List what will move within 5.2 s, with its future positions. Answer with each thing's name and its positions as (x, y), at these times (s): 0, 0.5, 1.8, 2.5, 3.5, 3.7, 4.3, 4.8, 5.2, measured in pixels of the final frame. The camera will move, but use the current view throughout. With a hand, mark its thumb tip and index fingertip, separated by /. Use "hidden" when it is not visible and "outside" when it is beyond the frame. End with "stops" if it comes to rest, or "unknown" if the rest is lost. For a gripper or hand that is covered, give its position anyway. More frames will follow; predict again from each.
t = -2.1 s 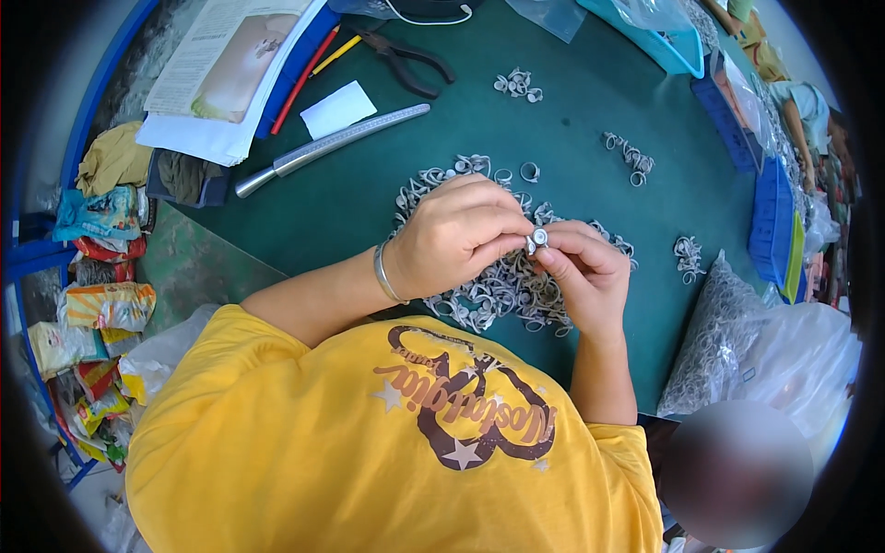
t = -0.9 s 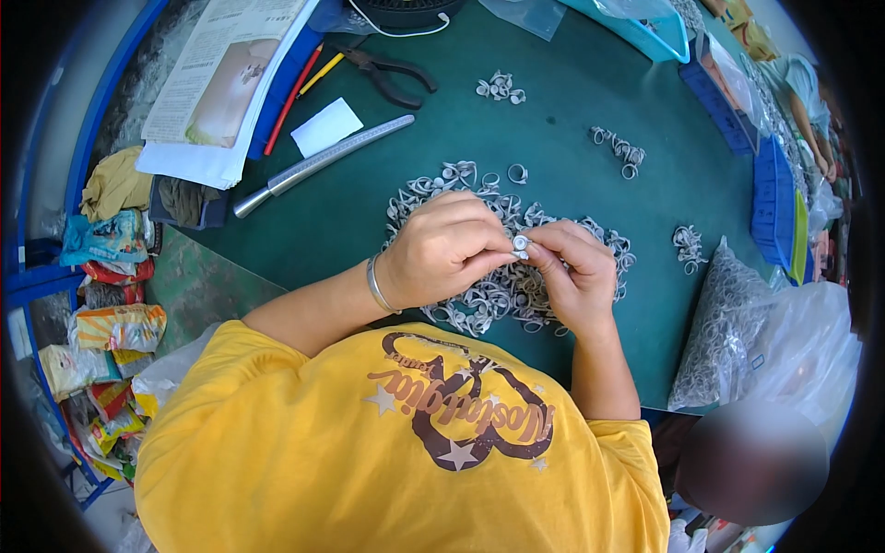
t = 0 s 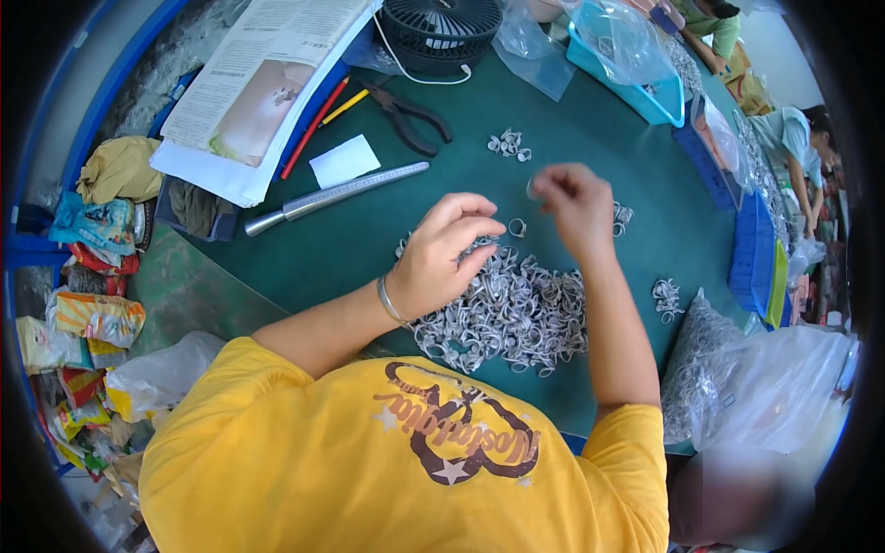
silver metal ring: (517, 227) (515, 227) hidden hidden (542, 265) (538, 221) (524, 133) hidden hidden
silver metal ring: hidden hidden hidden hidden hidden hidden hidden (515, 230) (516, 279)
left hand: (491, 242)/(496, 233) (479, 242)/(485, 236) (499, 296)/(506, 288) (485, 289)/(499, 269) (497, 276)/(502, 272) (499, 276)/(508, 274) (468, 228)/(474, 223) (478, 243)/(487, 228) (502, 273)/(507, 263)
right hand: (538, 181)/(538, 179) (524, 222)/(536, 221) (524, 296)/(532, 286) (522, 294)/(529, 282) (541, 276)/(540, 266) (512, 264)/(507, 257) (532, 143)/(527, 136) (526, 235)/(525, 228) (519, 286)/(516, 282)

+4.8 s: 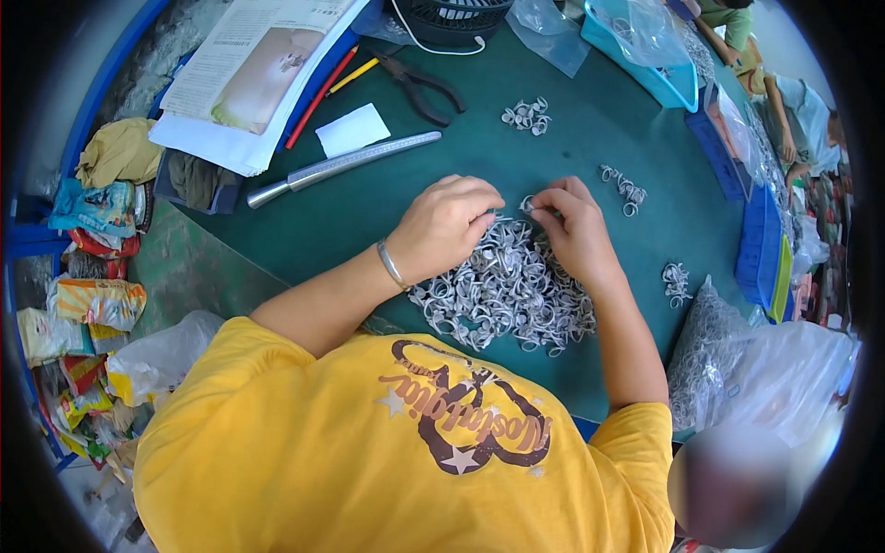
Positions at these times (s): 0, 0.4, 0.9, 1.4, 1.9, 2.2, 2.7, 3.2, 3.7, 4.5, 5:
silver metal ring: (528, 205) (530, 253) (528, 258) (530, 258) (530, 257) hidden hidden hidden (683, 286) hidden hidden
left hand: (490, 216)/(500, 201) (517, 247)/(522, 237) (510, 252)/(518, 243) (515, 252)/(522, 241) (523, 266)/(526, 241) (513, 262)/(520, 244) (507, 260)/(518, 243) (523, 264)/(532, 256) (511, 273)/(519, 271) (473, 203)/(475, 194) (488, 238)/(488, 212)
right hand: (539, 210)/(538, 202) (534, 261)/(530, 257) (535, 266)/(531, 264) (534, 267)/(535, 259) (534, 267)/(534, 256) (538, 268)/(538, 255) (526, 266)/(526, 257) (554, 264)/(546, 255) (683, 284)/(688, 288) (668, 244)/(672, 237) (683, 275)/(685, 275)

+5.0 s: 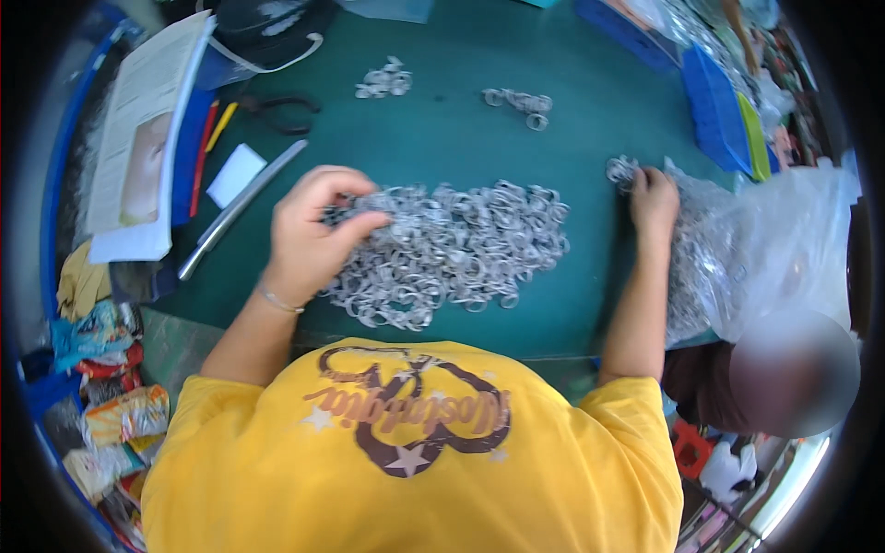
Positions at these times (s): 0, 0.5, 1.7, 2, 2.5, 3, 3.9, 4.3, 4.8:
silver metal ring: hidden (426, 228) (432, 224) (430, 226) (426, 231) (426, 228) (427, 225) (470, 229) hidden
left hand: (381, 217)/(367, 193) (424, 239)/(422, 210) (414, 236)/(409, 216) (432, 254)/(430, 226) (408, 226)/(419, 215) (405, 231)/(406, 220) (405, 226)/(403, 211) (406, 243)/(416, 237) (350, 193)/(355, 186)
right hand: (640, 173)/(644, 172) (434, 235)/(435, 222) (455, 227)/(455, 220) (469, 229)/(470, 221) (435, 248)/(440, 232) (438, 236)/(441, 227) (455, 215)/(449, 199) (479, 220)/(477, 210) (656, 185)/(658, 174)

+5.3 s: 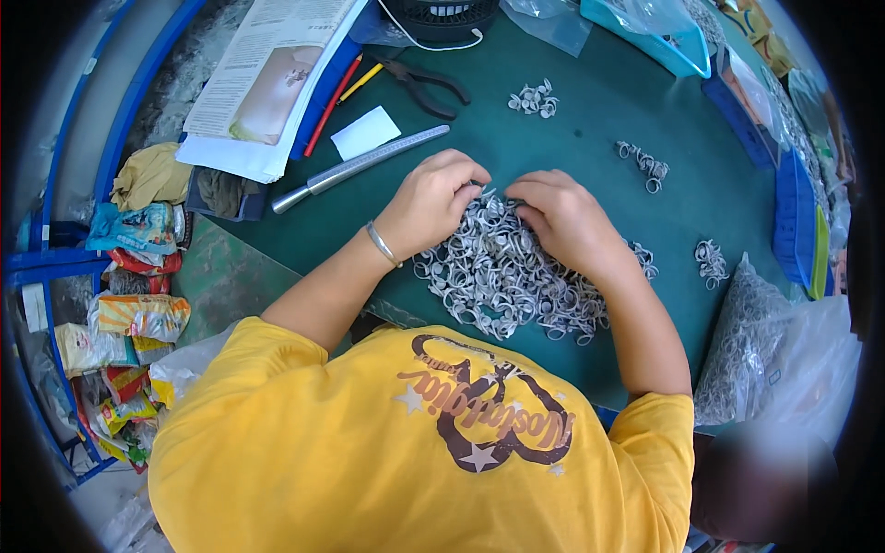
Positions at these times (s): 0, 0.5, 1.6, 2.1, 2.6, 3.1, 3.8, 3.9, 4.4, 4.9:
silver metal ring: hidden (544, 219) hidden hidden hidden (543, 253) (542, 252) (543, 250) (540, 251) (629, 258)
left hand: (473, 188)/(482, 180) (508, 255)/(505, 231) (535, 259)/(538, 247) (529, 263)/(532, 251) (532, 268)/(536, 237) (533, 263)/(536, 221) (533, 261)/(537, 231) (530, 259)/(537, 233) (529, 263)/(532, 238) (529, 260)/(530, 249)
right hand: (529, 202)/(515, 188) (556, 226)/(553, 220) (552, 263)/(554, 252) (548, 262)/(553, 253) (542, 268)/(549, 263) (552, 261)/(568, 245) (549, 258)/(558, 248) (548, 259)/(558, 248) (547, 262)/(558, 252) (551, 266)/(558, 260)

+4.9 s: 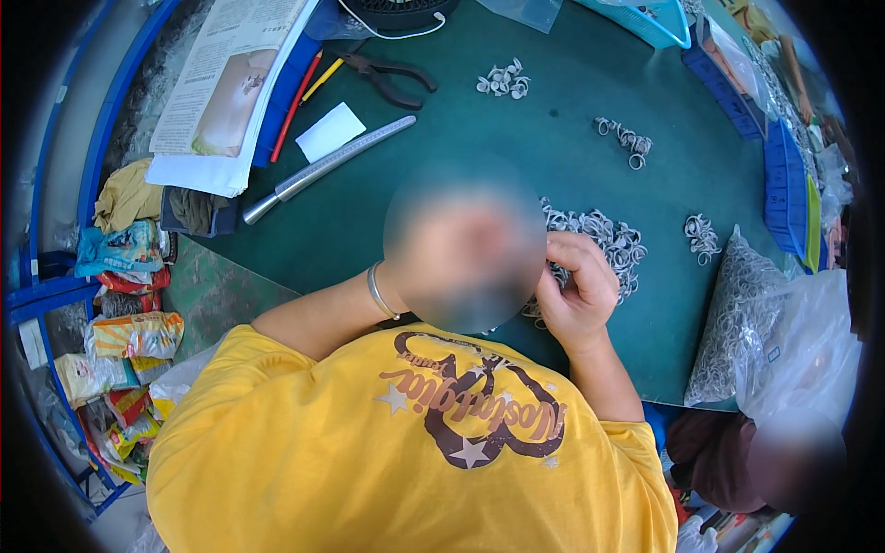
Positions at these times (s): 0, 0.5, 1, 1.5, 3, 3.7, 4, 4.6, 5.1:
silver metal ring: (616, 240) (676, 242) (713, 243) hidden hidden hidden hidden hidden hidden
silver metal ring: hidden hidden hidden (528, 214) (525, 237) (515, 239) (506, 218) (518, 83) hidden
left hand: (507, 252)/(508, 240) (502, 265)/(525, 246) (479, 176)/(488, 160) (512, 219)/(516, 213) (509, 245)/(508, 233) (502, 236)/(502, 231) (495, 210)/(491, 204) (457, 189)/(455, 183) (491, 214)/(482, 196)
right hand: (533, 255)/(539, 249) (546, 247)/(545, 237) (718, 245)/(721, 241) (557, 230)/(561, 210) (536, 235)/(537, 224) (529, 237)/(524, 223) (514, 221)/(517, 202) (522, 87)/(521, 81) (505, 212)/(508, 200)

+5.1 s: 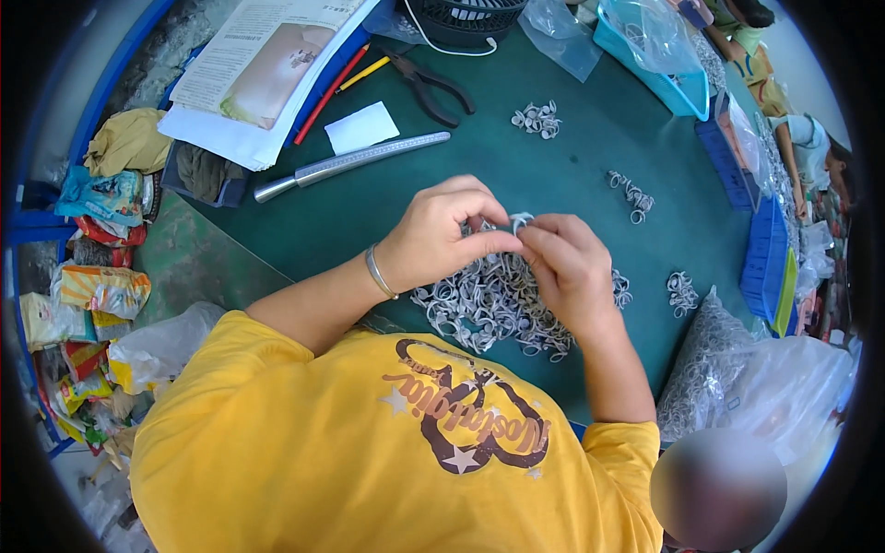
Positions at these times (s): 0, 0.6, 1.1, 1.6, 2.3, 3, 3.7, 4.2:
silver metal ring: (520, 223) (531, 266) (525, 258) (699, 295) hidden hidden hidden hidden
left hand: (506, 242)/(501, 224) (512, 263)/(520, 257) (508, 253)/(514, 240) (496, 253)/(508, 247) (515, 268)/(524, 241) (509, 293)/(510, 277) (520, 269)/(527, 262) (517, 264)/(526, 261)
right hand: (520, 243)/(526, 233) (531, 271)/(537, 262) (539, 270)/(546, 254) (697, 299)/(701, 297) (649, 255)/(650, 247) (564, 234)/(559, 225) (544, 290)/(566, 269) (526, 290)/(535, 275)

